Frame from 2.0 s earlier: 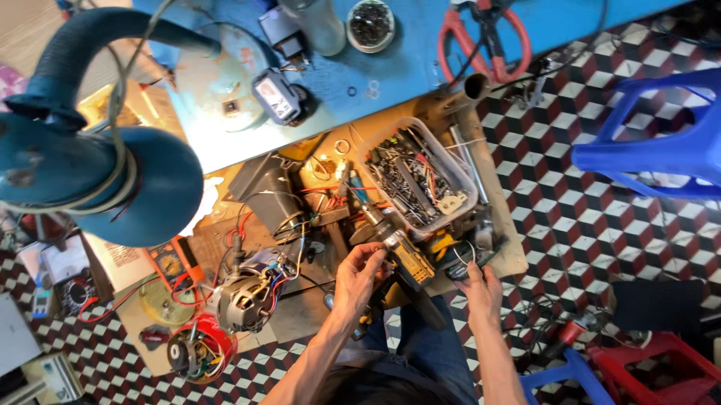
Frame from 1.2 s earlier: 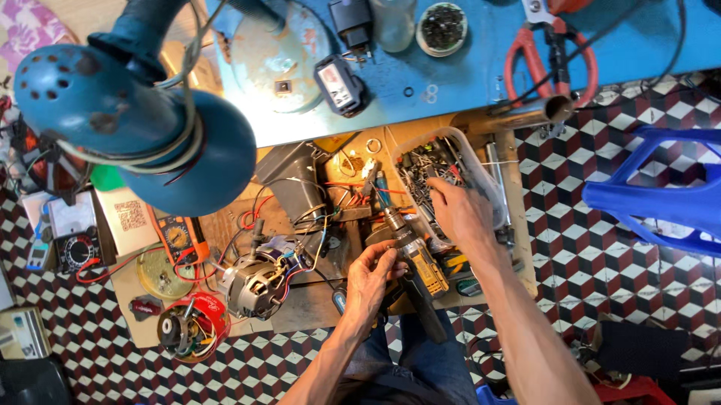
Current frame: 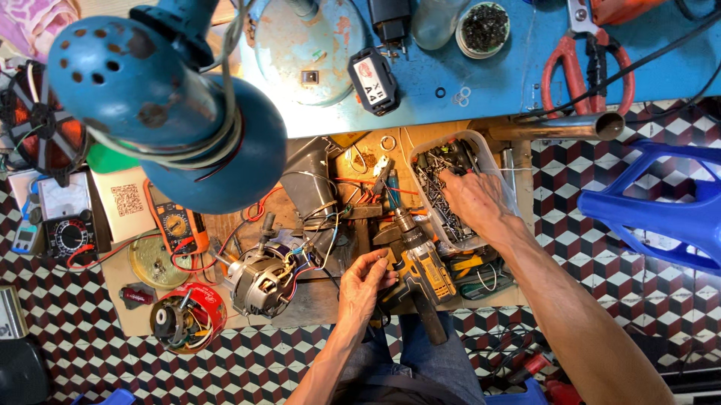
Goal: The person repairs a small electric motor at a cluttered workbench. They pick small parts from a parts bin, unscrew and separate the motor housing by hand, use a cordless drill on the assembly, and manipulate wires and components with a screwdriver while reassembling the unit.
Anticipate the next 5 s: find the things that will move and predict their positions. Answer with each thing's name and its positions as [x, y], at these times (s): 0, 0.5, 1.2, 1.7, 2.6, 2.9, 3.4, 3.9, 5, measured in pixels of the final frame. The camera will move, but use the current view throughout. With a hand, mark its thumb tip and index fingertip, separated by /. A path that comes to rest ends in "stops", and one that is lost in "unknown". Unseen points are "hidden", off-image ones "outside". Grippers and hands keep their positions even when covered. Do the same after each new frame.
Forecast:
small metal screw: hidden hidden [446, 192] [471, 210] [443, 209] [425, 205] [421, 202] [423, 204] [427, 207]
left hand: [382, 261]/[386, 253] [381, 262]/[385, 255] [383, 260]/[387, 253] [398, 253]/[401, 244] [421, 210]/[428, 203] [408, 206]/[415, 199] [407, 207]/[413, 201] [408, 207]/[414, 203] [411, 209]/[422, 207]
right hand: [446, 190]/[448, 184] [443, 194]/[446, 196] [449, 192]/[450, 189] [482, 201]/[475, 198] [465, 204]/[465, 196] [439, 210]/[438, 204] stops

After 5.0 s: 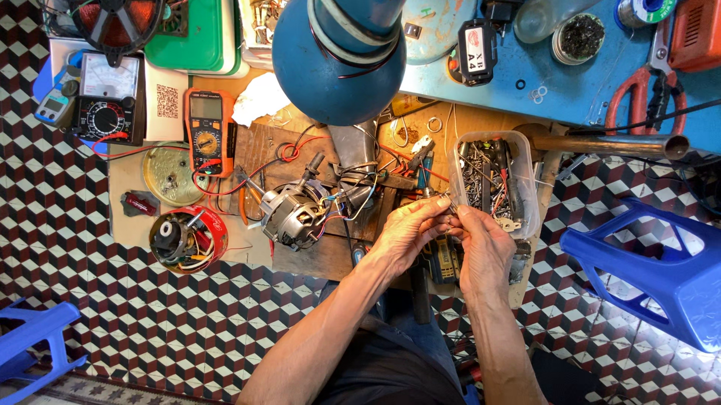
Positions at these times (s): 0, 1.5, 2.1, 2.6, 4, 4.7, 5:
left hand: [438, 202]/[447, 203] [430, 204]/[436, 202] [437, 206]/[440, 204] [445, 219]/[445, 208] [428, 231]/[427, 223] [408, 232]/[406, 228] [417, 227]/[414, 212]
right hand: [465, 210]/[461, 205] [463, 208]/[454, 202] [467, 211]/[457, 207] [469, 212]/[458, 203] [468, 205]/[464, 198] [470, 194]/[471, 192] [490, 210]/[499, 189]

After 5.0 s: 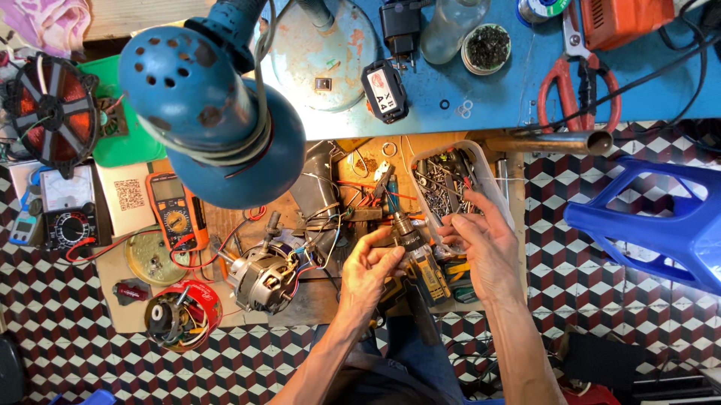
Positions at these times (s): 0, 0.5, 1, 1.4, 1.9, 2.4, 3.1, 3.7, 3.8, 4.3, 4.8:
small electric motor with wires: [263, 279] [263, 279] [263, 279] [263, 279] [264, 263] [276, 260] stops
small metal screw: hidden hidden hidden [331, 288] [295, 246] [298, 246] [298, 248] [307, 252] [308, 251] [312, 249] [305, 245]
left hand: [396, 251]/[392, 234] [384, 254]/[390, 243] [347, 287]/[360, 279] [318, 296]/[336, 287] [276, 277]/[253, 239] [291, 271]/[276, 231] [287, 278]/[276, 233] stops
right hand: [460, 219]/[465, 195] [477, 232]/[474, 227] [472, 235]/[471, 223] [333, 302]/[336, 286] [297, 251]/[303, 240] [301, 252]/[306, 242] [297, 252]/[305, 243] [309, 258]/[320, 247] [309, 256]/[317, 249] [314, 254]/[320, 250] [307, 249]/[311, 245]

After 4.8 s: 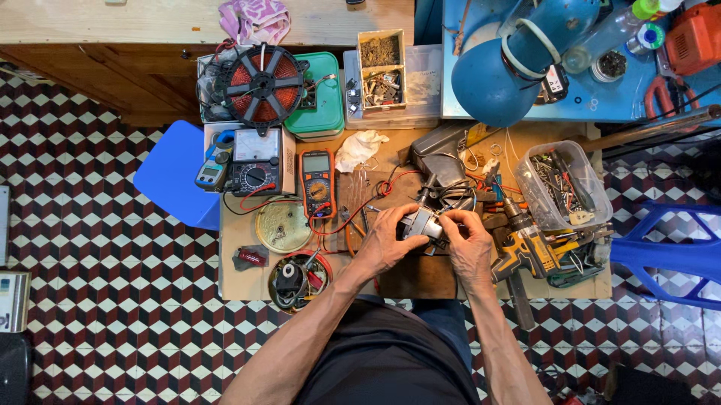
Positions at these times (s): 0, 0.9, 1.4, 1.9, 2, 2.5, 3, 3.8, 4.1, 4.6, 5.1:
yellow and black cordless drill: [528, 245] [528, 245] [534, 255] [603, 313] [649, 358] [634, 351] [653, 366] [568, 292] [554, 286] stops
small electric motor with wires: [424, 225] [423, 236] [423, 239] [410, 243] [413, 243] [417, 241] [418, 239] [430, 224] [422, 223] stops
left hand: [425, 242]/[414, 206] [443, 228]/[435, 218] [431, 230]/[430, 224] [418, 228]/[417, 221] [417, 228]/[418, 220] [421, 225]/[420, 217] [426, 224]/[426, 215] [425, 251]/[438, 207] [413, 248]/[433, 205] [426, 248]/[409, 196] [431, 226]/[415, 195]
right hand: [445, 219]/[445, 218] [587, 309]/[587, 303] [495, 266]/[496, 269] [522, 298]/[522, 299] [552, 336]/[547, 319] [540, 322]/[523, 301] [539, 328]/[513, 295] [514, 279]/[505, 263] [514, 279]/[505, 263] [520, 286]/[505, 271] [521, 287]/[504, 271]

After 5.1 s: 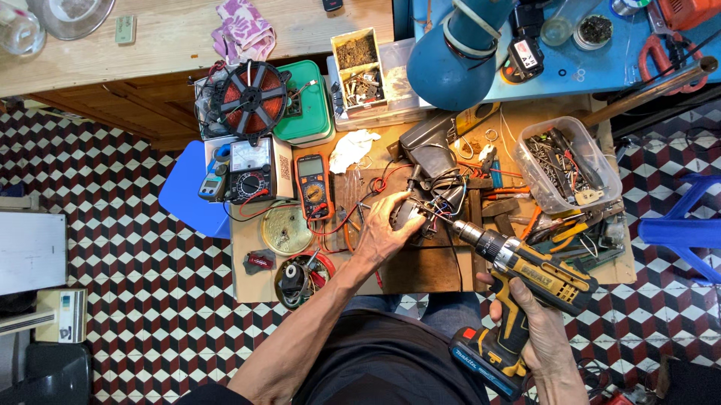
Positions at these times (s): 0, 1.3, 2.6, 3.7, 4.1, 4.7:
yellow and black cordless drill: [530, 281] [542, 263] [539, 256] [668, 295] [598, 172] [556, 159]
small electric motor with wires: [412, 216] [412, 223] [408, 224] [405, 226] [392, 219] [386, 217]
left hand: [422, 224]/[405, 193] [415, 221]/[402, 202] [414, 224]/[402, 201] [409, 226]/[396, 203] [391, 219]/[364, 199] [364, 273]/[356, 262]
right hand: [515, 282]/[501, 265] [531, 258]/[511, 258] [506, 272]/[504, 264] [626, 290]/[626, 272] [582, 170]/[580, 158] [540, 152]/[537, 157]

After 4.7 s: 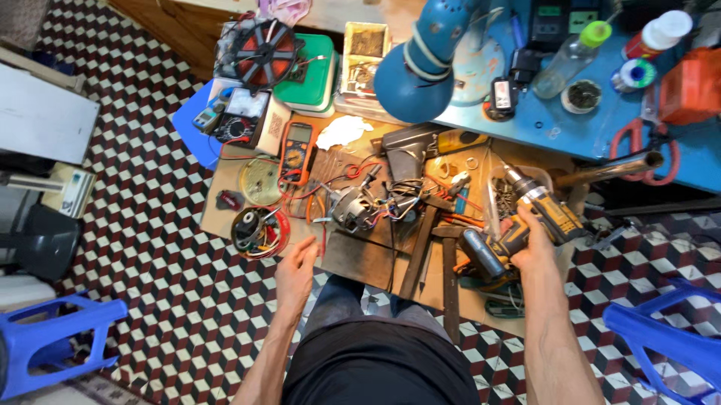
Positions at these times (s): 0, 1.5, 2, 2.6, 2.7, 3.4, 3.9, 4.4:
small electric motor with wires: [355, 209] [380, 211] [373, 209] [362, 204] [359, 197] [374, 211] [374, 211] [372, 197]
left hand: [314, 249]/[314, 237] [358, 179]/[360, 192] [350, 222]/[346, 208] [344, 220]/[347, 194] [338, 213]/[342, 184] [319, 200]/[331, 186] [328, 197]/[357, 196] [331, 179]/[341, 174]
right hand: [520, 204]/[518, 208] [363, 230]/[389, 187] [366, 227]/[386, 189] [355, 224]/[373, 190] [349, 217]/[375, 185] [539, 275]/[498, 259] [527, 296]/[487, 273] [421, 208]/[421, 194]

